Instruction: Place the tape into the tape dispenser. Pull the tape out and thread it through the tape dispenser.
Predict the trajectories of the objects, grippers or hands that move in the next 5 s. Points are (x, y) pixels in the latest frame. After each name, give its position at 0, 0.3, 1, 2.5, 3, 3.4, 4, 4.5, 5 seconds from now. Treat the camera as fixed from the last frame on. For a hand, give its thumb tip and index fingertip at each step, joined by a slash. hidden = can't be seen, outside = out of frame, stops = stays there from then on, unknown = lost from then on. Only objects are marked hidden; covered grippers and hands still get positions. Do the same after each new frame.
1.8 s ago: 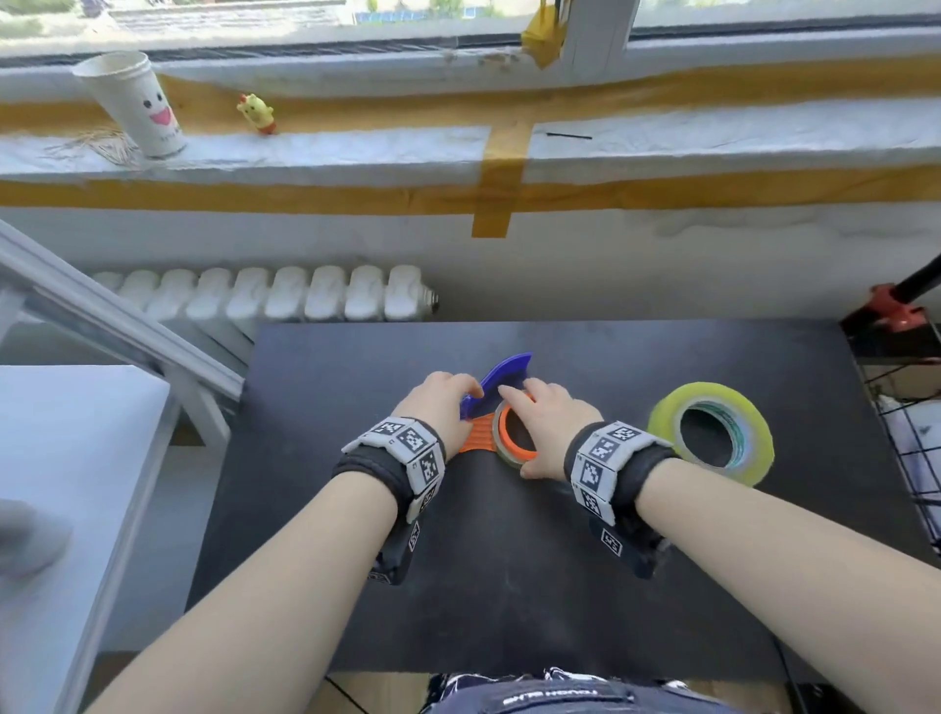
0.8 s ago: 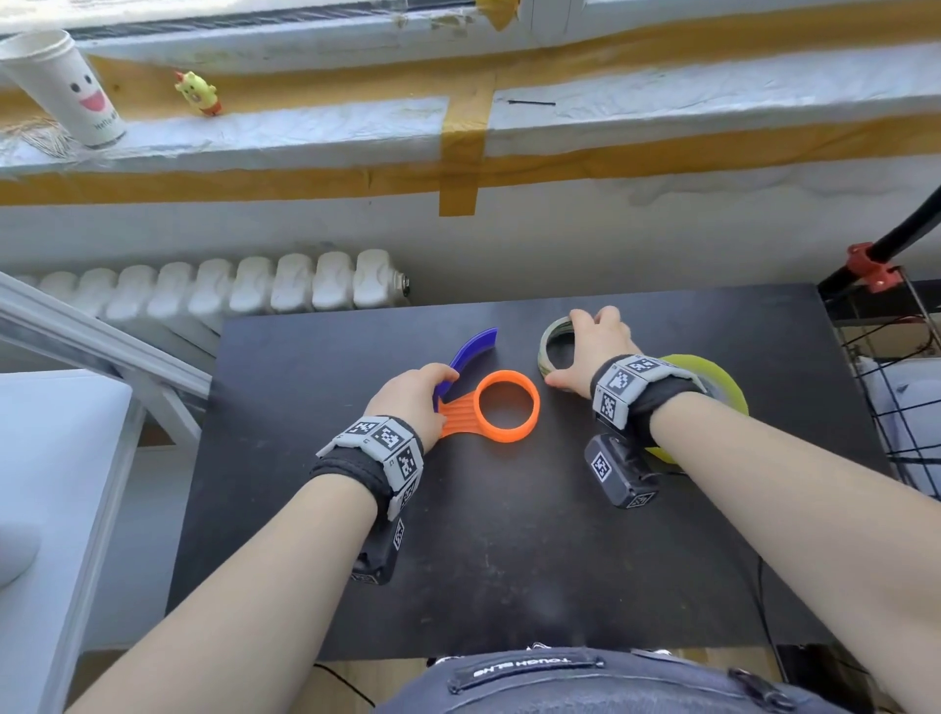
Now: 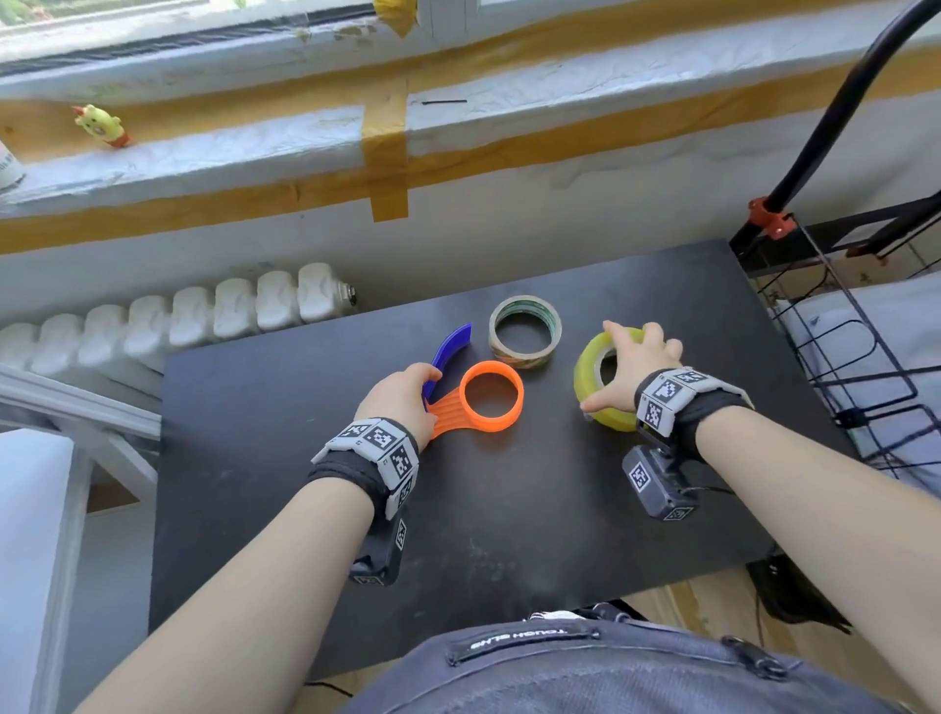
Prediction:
orange and blue tape dispenser: (466, 393) (466, 400) (424, 446) (459, 381) (468, 423) (471, 384) (463, 368) (462, 366) (464, 401)
full yellow tape roll: (615, 378) (586, 390) (457, 458) (474, 434) (509, 458) (504, 442) (486, 431) (485, 429) (501, 446)
left hand: (424, 411)/(434, 369) (426, 419)/(435, 372) (417, 461)/(420, 414) (472, 384)/(471, 423) (464, 378)/(483, 437) (482, 390)/(483, 408) (479, 393)/(475, 394) (488, 411)/(490, 392) (463, 381)/(477, 423)
right hand: (575, 412)/(602, 327) (547, 404)/(581, 325) (443, 497)/(444, 390) (476, 383)/(464, 401) (478, 381)/(469, 418) (496, 413)/(481, 415) (485, 401)/(470, 400) (483, 374)/(471, 396) (476, 402)/(477, 418)

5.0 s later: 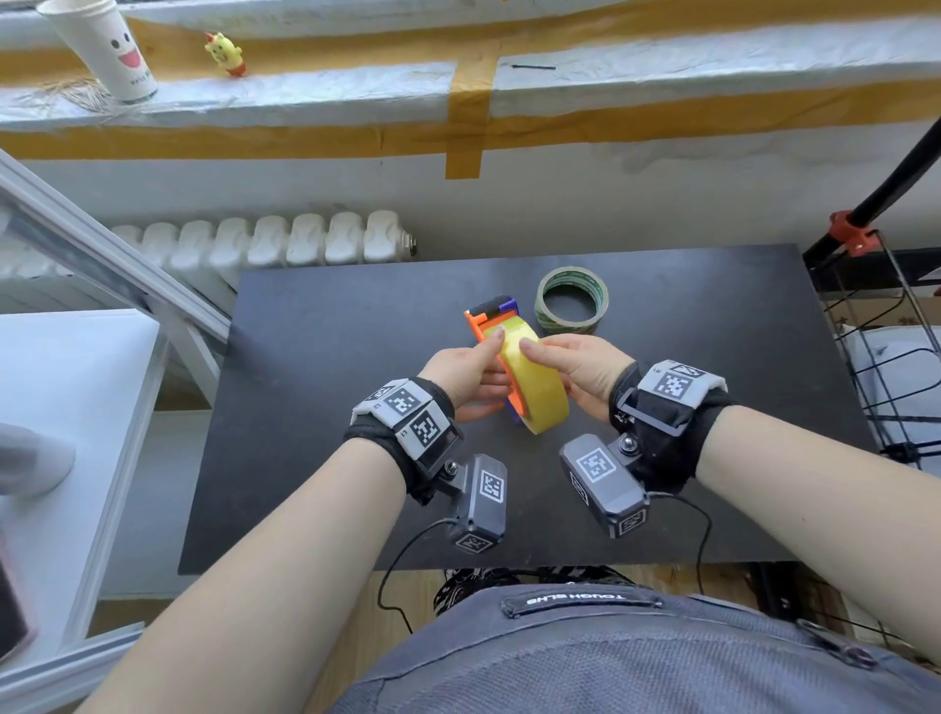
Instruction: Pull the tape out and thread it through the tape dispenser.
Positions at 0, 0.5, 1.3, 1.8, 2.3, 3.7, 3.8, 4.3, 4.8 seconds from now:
orange and blue tape dispenser: (503, 342) (506, 355) (502, 394) (496, 381) (489, 377) (495, 372) (494, 372) (487, 373) (475, 383)
full yellow tape roll: (532, 375) (536, 386) (542, 396) (537, 387) (525, 381) (529, 383) (528, 381) (522, 388) (504, 388)
left hand: (505, 324)/(512, 366) (507, 355)/(508, 391) (485, 374)/(483, 377) (465, 368)/(468, 380) (424, 353)/(437, 373) (420, 344)/(418, 363) (421, 345)/(419, 364) (425, 335)/(424, 353) (423, 336)/(422, 348)
right hand: (514, 347)/(511, 365) (514, 380)/(516, 378) (506, 359)/(552, 385) (511, 361)/(529, 376) (510, 370)/(522, 376) (522, 368)/(519, 356) (517, 367)/(510, 355) (512, 375)/(481, 367) (489, 369)/(467, 361)

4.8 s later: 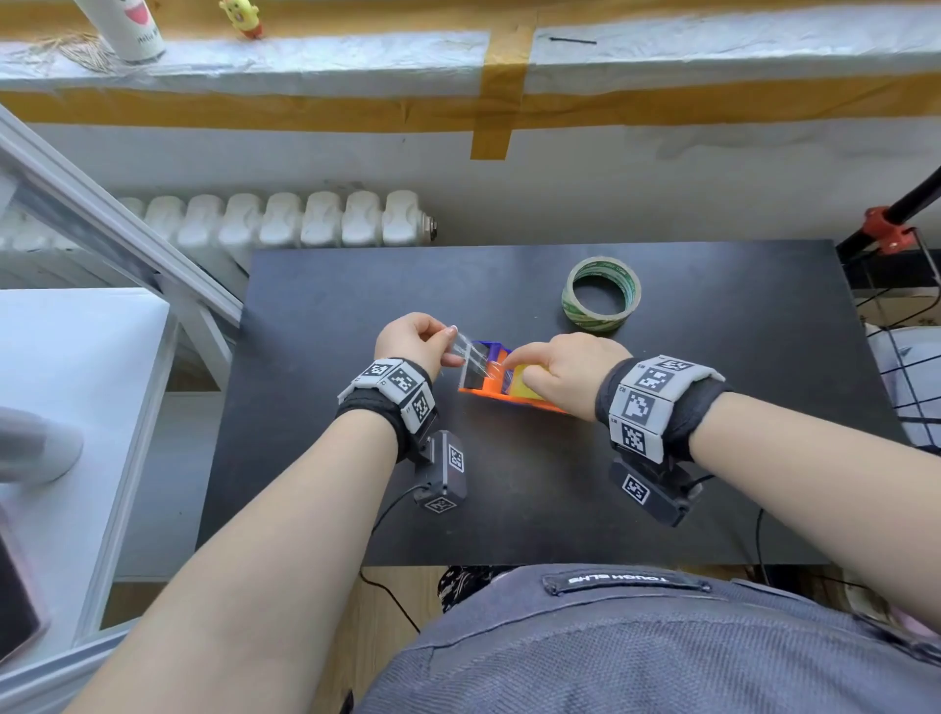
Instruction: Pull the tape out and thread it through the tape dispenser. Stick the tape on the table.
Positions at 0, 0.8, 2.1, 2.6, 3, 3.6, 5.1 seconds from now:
orange and blue tape dispenser: (507, 377) (508, 381) (519, 388) (517, 362) (529, 344) (539, 363) (518, 322)
full yellow tape roll: (538, 383) (540, 378) (557, 389) (555, 370) (574, 363) (581, 373) (550, 352)
left hand: (449, 325)/(450, 338) (488, 365)/(456, 341) (463, 394)/(470, 364) (444, 349)/(443, 354) (412, 323)/(413, 331) (440, 324)/(438, 334) (432, 298)/(418, 267)
right hand: (524, 363)/(498, 354) (519, 363)/(502, 349) (538, 382)/(515, 364) (544, 376)/(536, 336) (564, 380)/(558, 331) (547, 422)/(579, 386) (541, 353)/(540, 319)

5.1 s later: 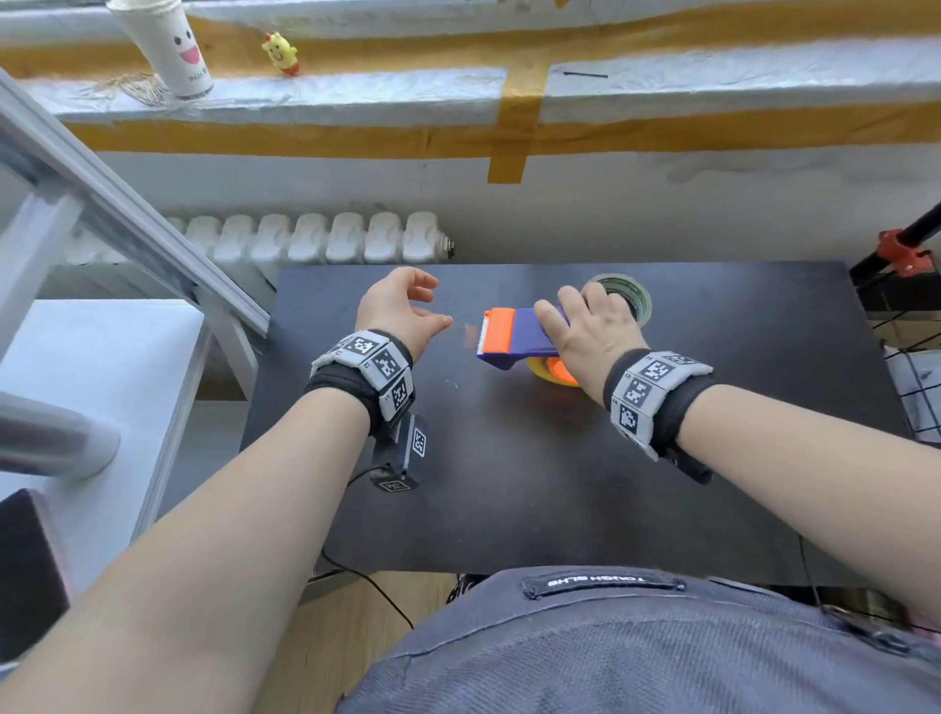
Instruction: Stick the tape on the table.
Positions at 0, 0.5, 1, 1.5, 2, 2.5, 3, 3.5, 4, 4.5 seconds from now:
orange and blue tape dispenser: (529, 336) (517, 354) (511, 363) (501, 373) (494, 362) (483, 325) (470, 303) (514, 320) (503, 346) (518, 365)
full yellow tape roll: (560, 365) (543, 380) hidden hidden hidden hidden hidden hidden (541, 315) (555, 353)
cut strip of clear tape: hidden hidden hidden hidden hidden hidden hidden (444, 253) (458, 285) (505, 314)
left hand: (448, 312)/(435, 283) (434, 345)/(410, 291) (421, 335)/(415, 313) (411, 338)/(412, 342) (416, 337)/(416, 343) (395, 304)/(394, 309) (409, 284)/(408, 291) (425, 231)/(421, 236) (436, 271)/(435, 271) (482, 307)/(485, 306)
right hand: (551, 366)/(550, 334) (520, 352)/(538, 321) (508, 344)/(530, 338) (494, 363)/(543, 376) (493, 348)/(544, 366) (482, 309)/(533, 327) (470, 287)/(518, 304) (509, 303)/(558, 318) (497, 353)/(535, 342) (510, 400)/(547, 384)

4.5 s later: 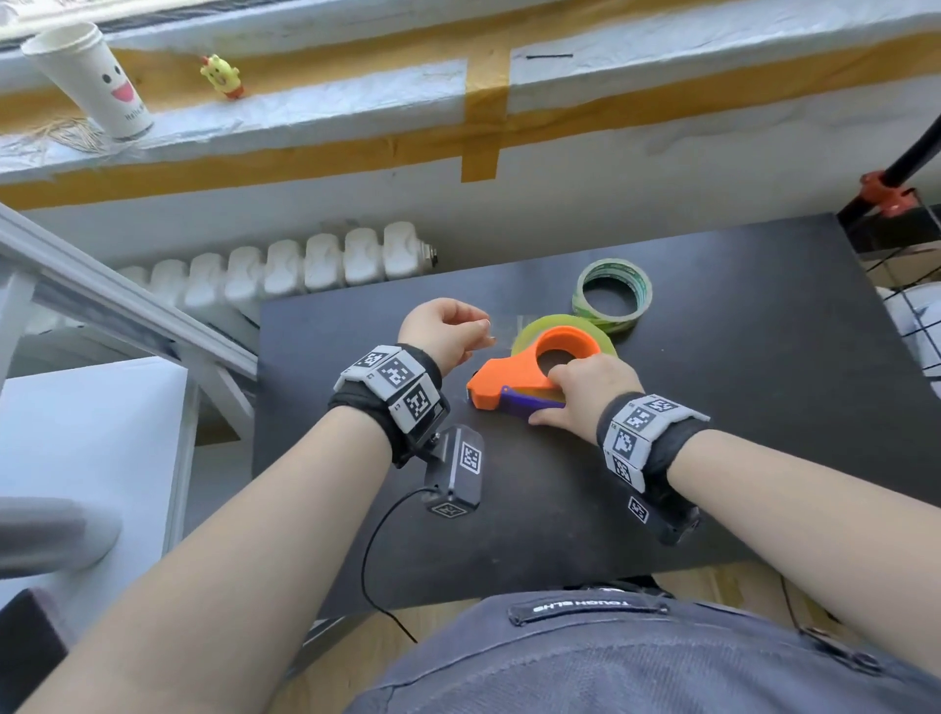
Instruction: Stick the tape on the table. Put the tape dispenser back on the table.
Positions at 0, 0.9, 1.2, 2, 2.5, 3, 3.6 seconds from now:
orange and blue tape dispenser: (526, 371) (598, 366) (598, 366) (530, 368) (498, 335) (493, 300) (497, 307)
full yellow tape roll: (563, 353) (607, 364) (607, 364) (561, 355) (562, 329) (523, 303) (524, 294)
cut strip of clear tape: (512, 327) (639, 307) (631, 316) (628, 319) hidden hidden hidden
left hand: (484, 320)/(488, 320) (622, 301)/(620, 307) (621, 318)/(601, 312) (519, 318)/(514, 318) (474, 355)/(477, 310) (491, 326)/(466, 293) (495, 342)/(464, 303)
right hand: (526, 409)/(560, 385) (637, 311)/(653, 307) (628, 315)/(665, 298) (585, 407)/(561, 384) (511, 330)/(494, 312) (487, 308)/(487, 257) (511, 321)/(504, 265)

